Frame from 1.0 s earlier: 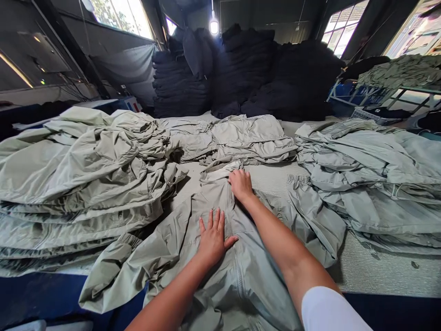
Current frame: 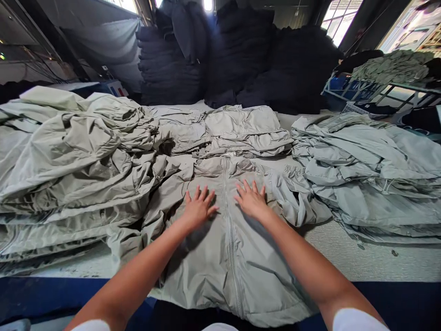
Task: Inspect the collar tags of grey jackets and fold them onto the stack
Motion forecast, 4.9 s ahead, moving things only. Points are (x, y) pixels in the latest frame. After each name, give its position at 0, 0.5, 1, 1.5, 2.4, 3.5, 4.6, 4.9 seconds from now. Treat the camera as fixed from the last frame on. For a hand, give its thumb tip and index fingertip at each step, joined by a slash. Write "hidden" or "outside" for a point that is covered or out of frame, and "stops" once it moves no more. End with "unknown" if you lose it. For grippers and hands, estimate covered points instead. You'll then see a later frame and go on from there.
grey zip jacket: (230, 232) (229, 232) (228, 236) (225, 243) (229, 242) (228, 239) (221, 247) (231, 251)
left hand: (216, 208)/(214, 193) (211, 231)/(213, 214) (201, 259)/(205, 238) (184, 218)/(191, 215) (192, 207)/(186, 203) (171, 236)/(176, 220) (56, 275)/(54, 267) (205, 301)/(220, 292)
right hand: (235, 198)/(237, 186) (267, 194)/(270, 184) (307, 181)/(304, 181) (236, 246)/(230, 240) (281, 214)/(278, 212) (249, 223)/(250, 207) (225, 259)/(223, 234) (209, 313)/(203, 259)

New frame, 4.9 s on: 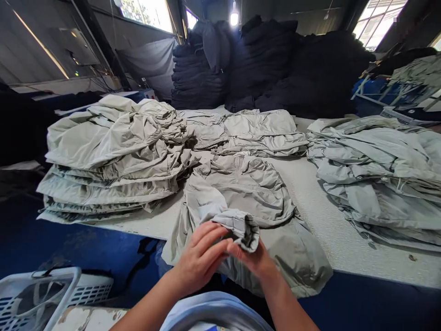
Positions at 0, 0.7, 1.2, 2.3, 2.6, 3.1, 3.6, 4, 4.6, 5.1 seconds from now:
grey zip jacket: (241, 216) (238, 223) (238, 222) (238, 230) (235, 225) (239, 201) (380, 117) outside (386, 176) (374, 184)
left hand: (219, 249)/(231, 240) (197, 213)/(211, 211) (215, 201)/(215, 191) unknown
right hand: (222, 249)/(219, 219) (289, 202)/(279, 195) (252, 201)/(256, 190) (260, 213)/(282, 196) (260, 212)/(275, 196) (273, 188)/(275, 177) outside outside (424, 135)/(419, 133) (409, 149)/(408, 145)

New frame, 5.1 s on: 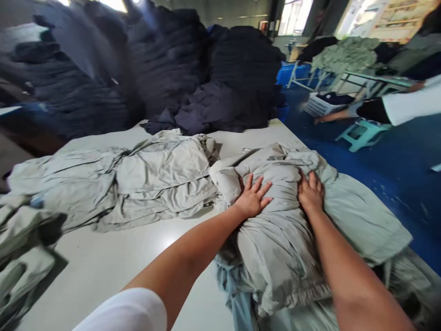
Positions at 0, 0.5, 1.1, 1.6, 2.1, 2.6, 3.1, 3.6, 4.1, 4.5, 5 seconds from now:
grey zip jacket: (276, 225) (284, 191) stops
grey zip jacket: (164, 165) (164, 165) (164, 165) (164, 162) (148, 163) (113, 236) outside outside outside outside outside
left hand: (272, 199)/(272, 183) (190, 221)/(197, 205) (125, 193)/(132, 184) (133, 187)/(135, 180) (109, 189)/(117, 185) (46, 310)/(64, 302) outside outside outside outside outside/(72, 326)
right hand: (300, 181)/(302, 172) (292, 183)/(293, 172) (172, 178)/(176, 169) (180, 182)/(181, 171) (175, 185)/(172, 178) (149, 286)/(148, 273) outside outside outside outside (123, 329)/(141, 299)

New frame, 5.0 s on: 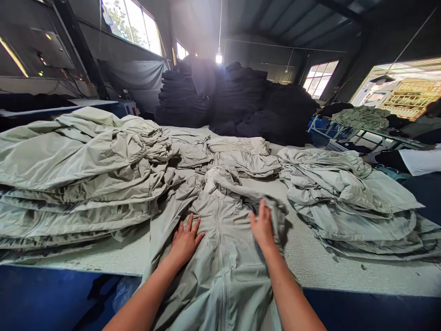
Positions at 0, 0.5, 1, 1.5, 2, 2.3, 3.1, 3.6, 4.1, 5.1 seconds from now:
grey zip jacket: (220, 250) (221, 259) (221, 266) (219, 258) (219, 252) (218, 252) (219, 248) (218, 247) (219, 243) (220, 251)
left hand: (201, 234)/(198, 220) (208, 237)/(207, 221) (216, 226)/(216, 212) (210, 206)/(213, 205) (212, 208)/(214, 208) (212, 210)/(214, 209) (214, 209)/(216, 207) (216, 207)/(215, 210) (211, 200)/(210, 204) (207, 210)/(212, 205)
right hand: (251, 215)/(260, 203) (231, 230)/(235, 217) (220, 226)/(222, 213) (214, 208)/(216, 205) (215, 210)/(218, 208) (215, 210)/(217, 209) (219, 207)/(216, 207) (221, 210)/(221, 211) (222, 235)/(222, 236) (224, 206)/(217, 205)

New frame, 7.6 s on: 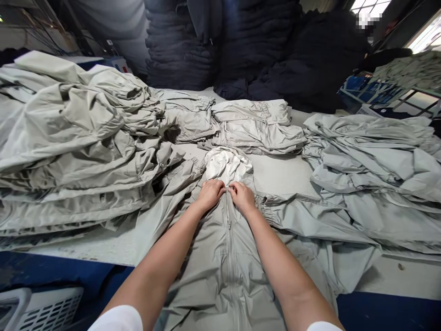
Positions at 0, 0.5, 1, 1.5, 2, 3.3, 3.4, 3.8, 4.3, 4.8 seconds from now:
grey zip jacket: (230, 248) (228, 260) (229, 253) (229, 250) (230, 236) (233, 246) (232, 251) (232, 256) (235, 261) (240, 260)
left hand: (224, 188)/(224, 186) (233, 240)/(222, 203) (233, 237)/(223, 202) (224, 212)/(223, 195) (225, 197)/(225, 183) (174, 170)/(175, 171) (171, 170)/(172, 171) (152, 203)/(149, 198) (198, 240)/(200, 242) (152, 233)/(174, 202)
right hand: (230, 188)/(229, 185) (226, 228)/(228, 223) (227, 182)/(229, 183) (240, 204)/(239, 192) (240, 191)/(239, 181) (248, 220)/(246, 204) (257, 215)/(257, 198) (286, 207)/(284, 198) (354, 202)/(347, 192) (186, 272)/(174, 244)

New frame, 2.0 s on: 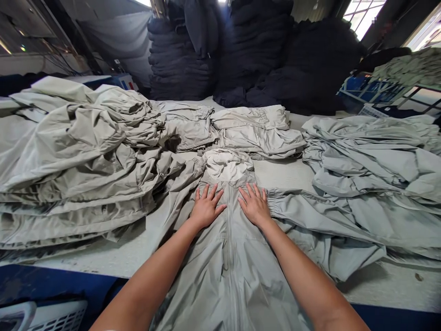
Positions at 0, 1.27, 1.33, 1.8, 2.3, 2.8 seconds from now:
grey zip jacket: (230, 246) (233, 257) (231, 262) (231, 268) (231, 274) (237, 273)
left hand: (225, 205)/(224, 191) (172, 180)/(173, 181) (169, 181)/(170, 181) (146, 215)/(145, 210) (194, 252)/(196, 253) (147, 246)/(171, 212)
right hand: (239, 199)/(239, 188) (248, 228)/(246, 211) (257, 223)/(256, 206) (288, 214)/(285, 204) (352, 208)/(344, 198) (179, 286)/(169, 257)

